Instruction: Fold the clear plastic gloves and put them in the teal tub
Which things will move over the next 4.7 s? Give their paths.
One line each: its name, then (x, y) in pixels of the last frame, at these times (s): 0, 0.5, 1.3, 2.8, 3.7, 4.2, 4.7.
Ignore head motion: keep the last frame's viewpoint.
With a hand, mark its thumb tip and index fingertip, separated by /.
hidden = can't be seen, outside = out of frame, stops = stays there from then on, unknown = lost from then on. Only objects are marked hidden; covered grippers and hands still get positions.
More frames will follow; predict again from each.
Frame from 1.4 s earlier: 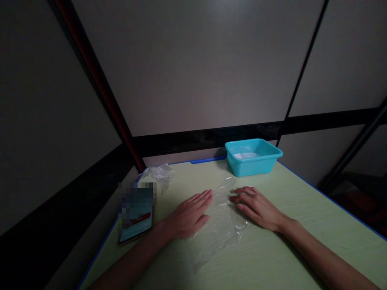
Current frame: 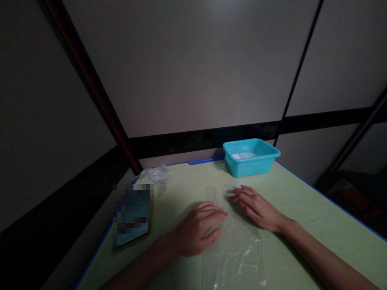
clear plastic glove: (232, 239) (231, 237) (221, 229) stops
left hand: (221, 233)/(230, 219) (199, 206)/(207, 193) (193, 200)/(198, 189) (207, 204)/(210, 193) (208, 188)/(213, 188) (206, 186)/(211, 186) (206, 186)/(216, 188)
right hand: (241, 206)/(229, 203) (249, 192)/(240, 191) (247, 194)/(239, 190) (240, 203)/(229, 200) (223, 185)/(227, 201) (228, 182)/(231, 197) (225, 189)/(232, 206)

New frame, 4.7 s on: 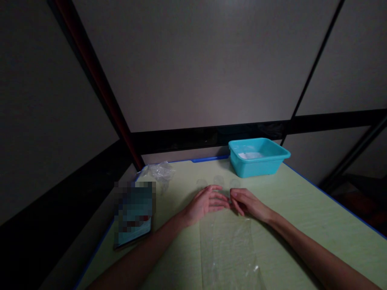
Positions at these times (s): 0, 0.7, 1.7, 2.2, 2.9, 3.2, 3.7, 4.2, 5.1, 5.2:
clear plastic glove: (227, 231) (227, 231) (223, 195) (222, 190) (220, 192) (219, 192) (221, 194) (220, 194) stops
left hand: (213, 186)/(222, 188) (208, 182)/(221, 189) (201, 182)/(226, 198) (210, 185)/(219, 183) (207, 187)/(208, 175) (208, 192)/(199, 167) (197, 203)/(197, 191) (202, 206)/(196, 188) (219, 222)/(222, 197) (222, 226)/(224, 200)
right hand: (232, 190)/(240, 208) outside (240, 177)/(243, 178) (242, 197)/(242, 197) (234, 192)/(236, 181) (236, 193)/(239, 181) (242, 195)/(239, 183) (243, 199)/(240, 184) (224, 219)/(221, 191) (223, 228)/(218, 195)

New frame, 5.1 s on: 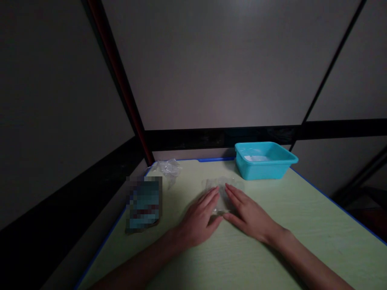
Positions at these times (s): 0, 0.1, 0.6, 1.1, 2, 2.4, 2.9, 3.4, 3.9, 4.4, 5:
clear plastic glove: (223, 196) (222, 195) (222, 194) (219, 193) (219, 193) (220, 194) (221, 194) (223, 195) (224, 193) (222, 192) (225, 203)
right hand: (226, 216)/(224, 190) (223, 224)/(221, 193) (224, 225)/(223, 194) (222, 201)/(224, 183) (220, 201)/(225, 184) unknown

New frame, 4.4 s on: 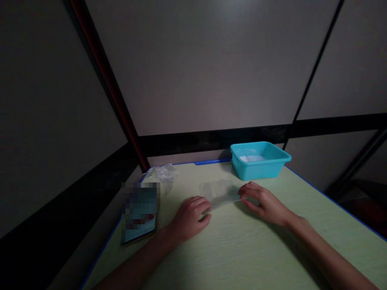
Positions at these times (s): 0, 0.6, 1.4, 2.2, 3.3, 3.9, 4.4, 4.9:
clear plastic glove: (221, 195) (224, 207) (219, 217) (221, 216) (223, 215) (221, 214) stops
left hand: (209, 216)/(213, 211) (205, 198)/(201, 201) (216, 187)/(215, 183) (199, 204)/(205, 199) (237, 225)/(224, 194) (227, 231)/(214, 196) unknown
right hand: (244, 201)/(240, 203) (243, 193)/(245, 196) (242, 213)/(245, 212) (224, 208)/(222, 190) (225, 210)/(223, 191) (227, 211)/(228, 189) (226, 204)/(228, 186) (222, 215)/(224, 192)

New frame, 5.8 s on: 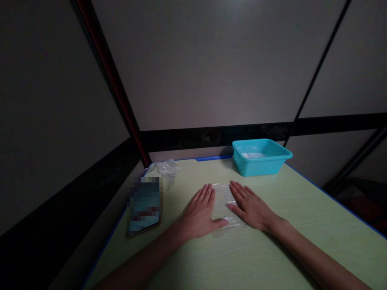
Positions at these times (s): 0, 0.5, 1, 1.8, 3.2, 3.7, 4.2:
left hand: (228, 224)/(215, 191) (213, 194)/(213, 181) (215, 185)/(228, 190) (201, 184)/(214, 190) (213, 183)/(222, 188) stops
right hand: (229, 207)/(229, 186) (240, 188)/(233, 179) (239, 183)/(237, 197) (247, 181)/(247, 197) (232, 186)/(235, 203) (239, 195)/(245, 201) (258, 233)/(259, 234)

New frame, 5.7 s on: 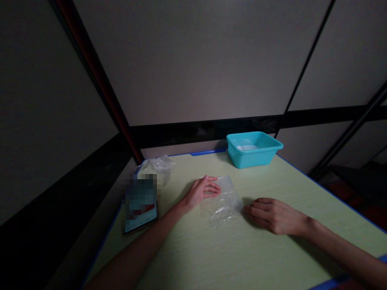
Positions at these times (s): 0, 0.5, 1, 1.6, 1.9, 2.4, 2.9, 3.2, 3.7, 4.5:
clear plastic glove: (221, 201) (221, 201) (221, 201) (218, 197) (217, 195) (216, 187) (214, 186) (214, 186) (214, 188) (211, 183)
left hand: (209, 175)/(218, 181) (209, 176)/(218, 182) (209, 176)/(218, 181) (207, 180)/(211, 182) (202, 179)/(204, 185) (200, 178)/(200, 184) (201, 178)/(195, 177) (203, 182)/(195, 174) (192, 187)/(199, 171) (231, 219)/(234, 193)
right hand: (253, 220)/(249, 221) (254, 218)/(245, 216) (243, 203)/(236, 201) (241, 200)/(232, 199) (241, 199)/(233, 198) (233, 187)/(238, 190) (232, 182)/(229, 176) (232, 183)/(226, 169) (234, 187)/(228, 176) (240, 198)/(233, 195)

